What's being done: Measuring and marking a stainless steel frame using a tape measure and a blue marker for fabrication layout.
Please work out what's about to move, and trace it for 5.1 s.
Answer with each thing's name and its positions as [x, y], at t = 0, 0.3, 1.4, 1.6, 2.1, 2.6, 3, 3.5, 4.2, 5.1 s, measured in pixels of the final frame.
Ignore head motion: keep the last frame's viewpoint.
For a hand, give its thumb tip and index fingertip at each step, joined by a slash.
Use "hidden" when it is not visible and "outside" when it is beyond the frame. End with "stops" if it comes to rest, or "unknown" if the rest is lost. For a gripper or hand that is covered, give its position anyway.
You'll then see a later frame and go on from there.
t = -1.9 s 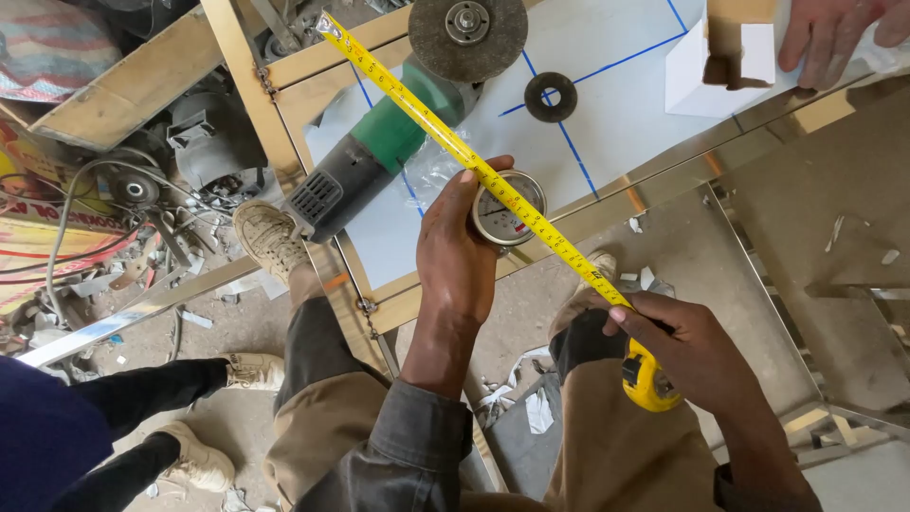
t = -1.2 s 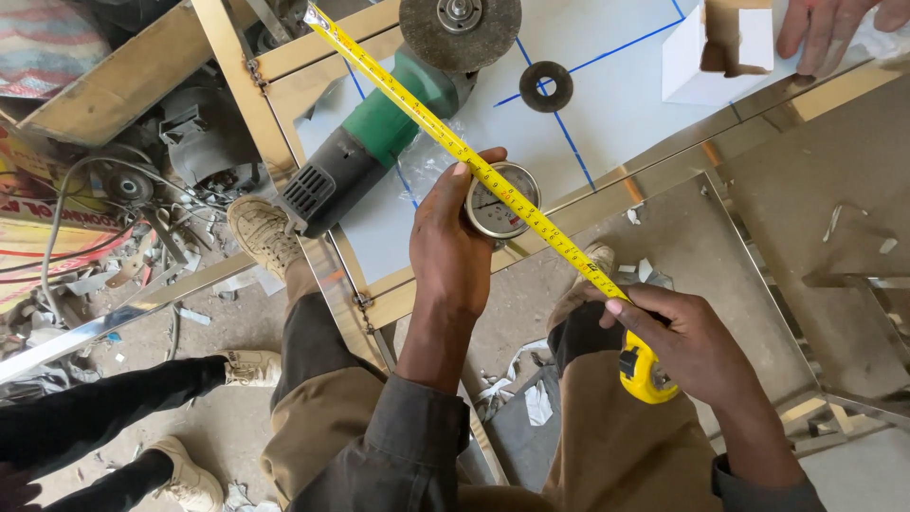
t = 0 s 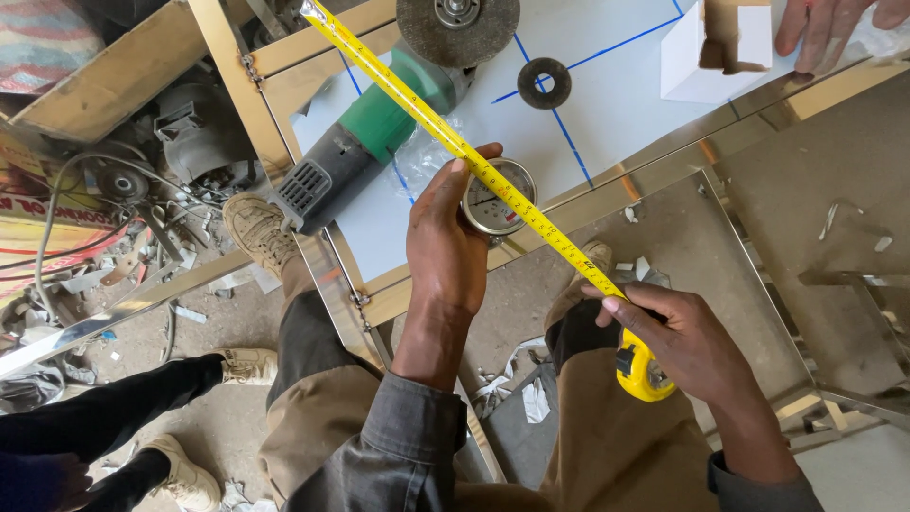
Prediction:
yellow tape measure: [646, 370] [646, 370] [683, 352] [721, 352] [779, 354] [775, 373] [773, 383] [729, 396] [671, 360] [702, 339]
round steel pressure gauge: [499, 196] [499, 196] [543, 170] [607, 160] [635, 107] [659, 64] [633, 73] stops
small black cutting disc: [543, 82] [543, 82] [543, 82] [543, 82] [543, 82] [543, 82] [551, 82] [580, 150] [509, 201] [481, 198]
left hand: [460, 169]/[499, 155] [461, 168]/[495, 154] [570, 178]/[525, 145] [614, 157]/[591, 116] [663, 72]/[683, 52] [627, 96]/[648, 25] [557, 105]/[534, 49] [589, 149]/[578, 125] [475, 183]/[508, 183] [432, 174]/[468, 185]
right hand: [613, 301]/[600, 326] [614, 301]/[600, 326] [683, 274]/[652, 278] [729, 272]/[690, 265] [794, 275]/[756, 268] [787, 293]/[742, 284] [781, 301]/[737, 292] [718, 314]/[675, 306] [638, 302]/[645, 340] [674, 286]/[672, 314]

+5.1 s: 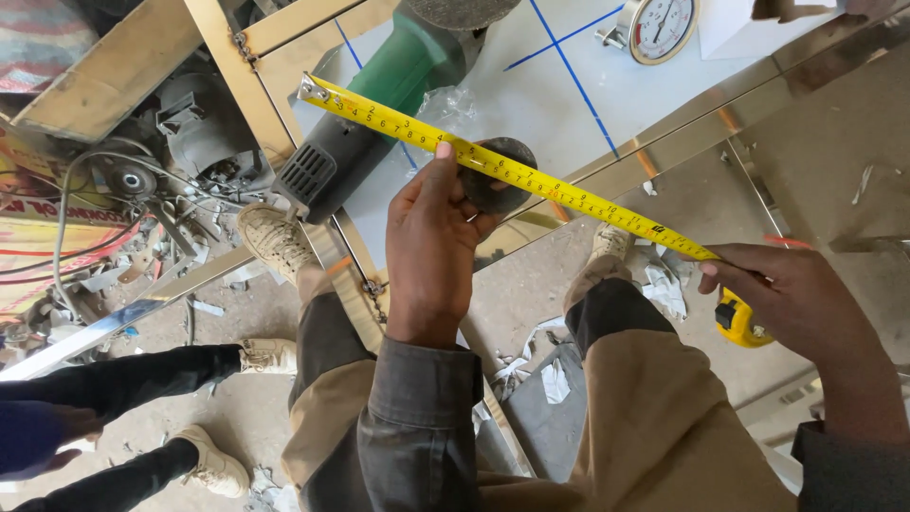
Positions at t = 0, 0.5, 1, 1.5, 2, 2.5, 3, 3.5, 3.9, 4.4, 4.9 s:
yellow tape measure: [744, 319] [753, 312] [753, 317] [751, 318] [751, 320] [750, 324] [766, 328] [751, 334] [737, 343] stops
small black cutting disc: [499, 175] [493, 177] [492, 177] [492, 175] [490, 176] [481, 173] [551, 167] [567, 144] stops
grey worn cutting disc: [485, 224] [485, 224] [485, 224] [485, 224] [485, 224] [485, 224] [485, 224] [461, 217] [458, 197] [465, 161] [459, 174]
left hand: [444, 151]/[484, 162] [434, 153]/[481, 143] [434, 156]/[475, 143] [432, 158]/[473, 142] [431, 159]/[471, 142] [442, 165]/[457, 141] [537, 169]/[526, 158] [476, 252]/[442, 205] [448, 167]/[428, 170] [437, 187]/[442, 137] [399, 147]/[435, 132]
right hand: [711, 262]/[708, 292] [725, 271]/[711, 268] [721, 277]/[706, 272] [717, 279]/[707, 271] [718, 279]/[705, 274] [726, 274]/[704, 270] [756, 271]/[722, 258] [729, 274]/[701, 261] [710, 286]/[685, 299] [690, 294]/[673, 310] [696, 294]/[683, 310]

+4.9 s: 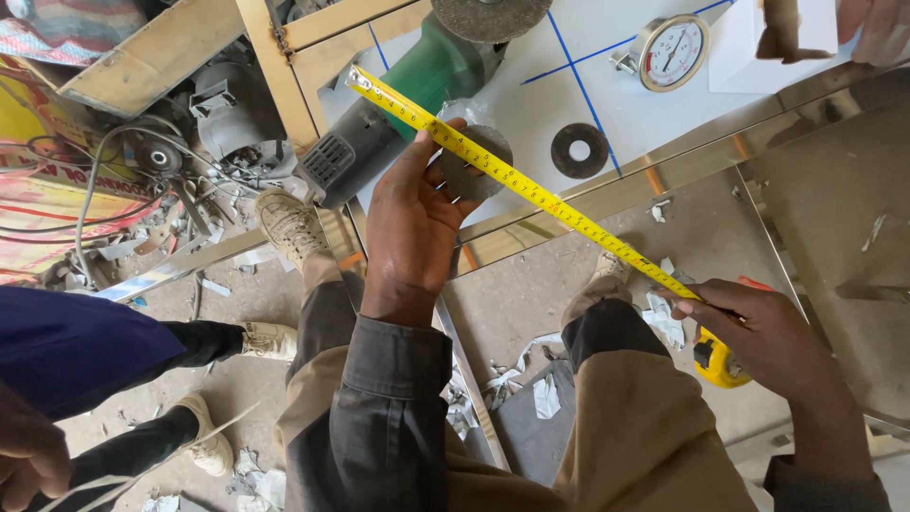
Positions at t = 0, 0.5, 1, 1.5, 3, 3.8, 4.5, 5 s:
left hand: [424, 134]/[458, 125] [437, 147]/[470, 133] stops

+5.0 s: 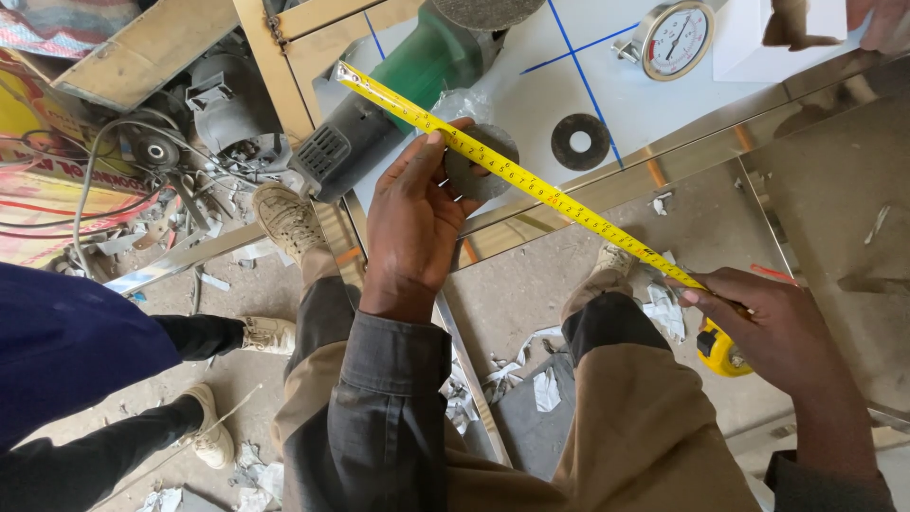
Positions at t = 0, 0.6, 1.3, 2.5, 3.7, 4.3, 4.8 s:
yellow tape measure: [724, 347] [723, 348] [722, 347] [683, 359] [614, 315] [587, 265] [528, 174]
grey worn cutting disc: [482, 161] [480, 161] [479, 161] [492, 168] [492, 161] [522, 204] [466, 177]
left hand: [437, 140]/[466, 126] [438, 138]/[466, 125] [436, 140]/[465, 127] [467, 157]/[471, 139] [532, 141]/[512, 134] [561, 203]/[586, 183] [467, 171]/[470, 130]
right hand: [692, 297]/[685, 303] [692, 298]/[687, 304] [689, 297]/[691, 311] [651, 304]/[632, 294] [573, 237]/[564, 198] [575, 171]/[565, 137] [544, 67]/[548, 76]

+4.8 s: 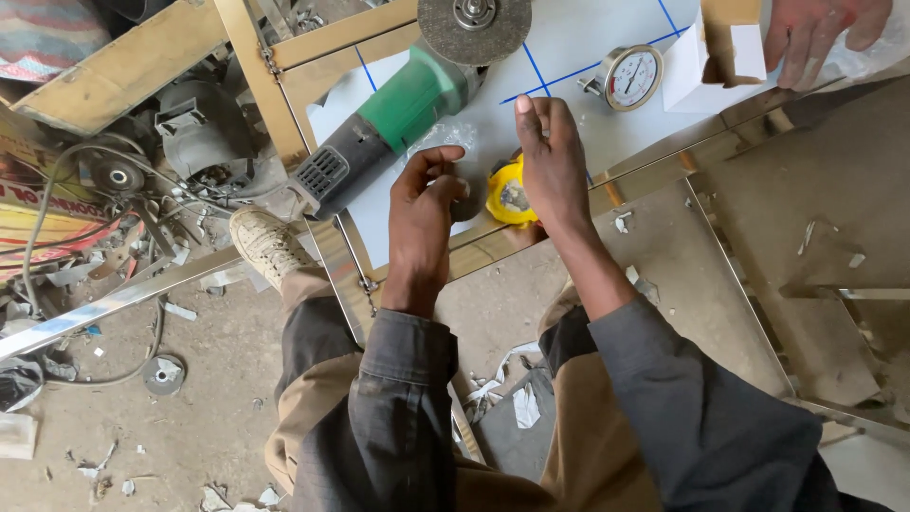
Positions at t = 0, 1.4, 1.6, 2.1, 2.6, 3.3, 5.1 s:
grey worn cutting disc: [459, 195] [467, 181] [465, 182] [465, 180] [466, 179] [446, 181] hidden
green and black angle grinder: [400, 110] [394, 105] [397, 102] [401, 97] [323, 90] [118, 143] outside
left hand: [461, 189]/[463, 154] [394, 144]/[368, 84] [408, 158]/[366, 94] [405, 143]/[373, 93] [344, 133]/[289, 91] [92, 121]/[144, 135] outside
right hand: [527, 100]/[528, 108] [470, 157]/[455, 152] [466, 157]/[451, 150] [466, 154]/[455, 147] [472, 154]/[457, 153] [453, 163]/[445, 163] unknown

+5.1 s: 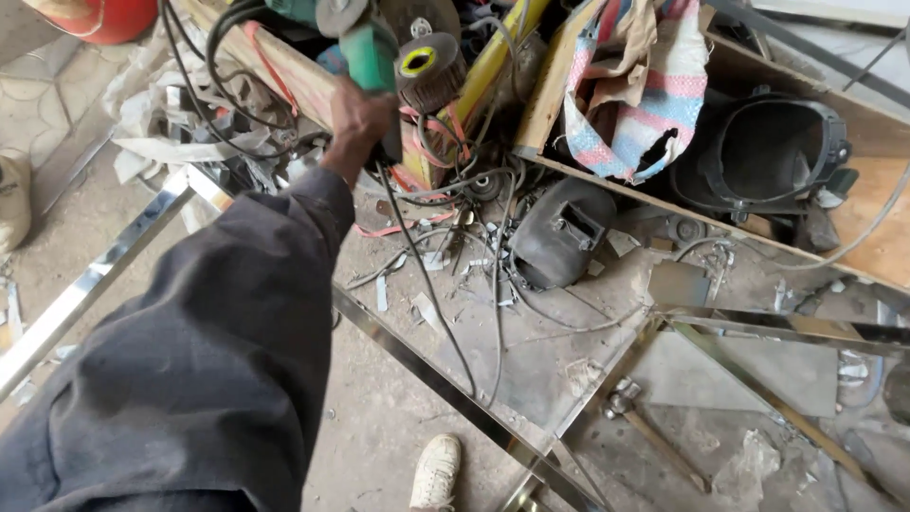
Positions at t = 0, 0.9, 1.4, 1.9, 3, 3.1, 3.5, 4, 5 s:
green and black angle grinder: [368, 71] [396, 53] stops
left hand: [392, 96]/[373, 88] [564, 121]/[553, 115] unknown

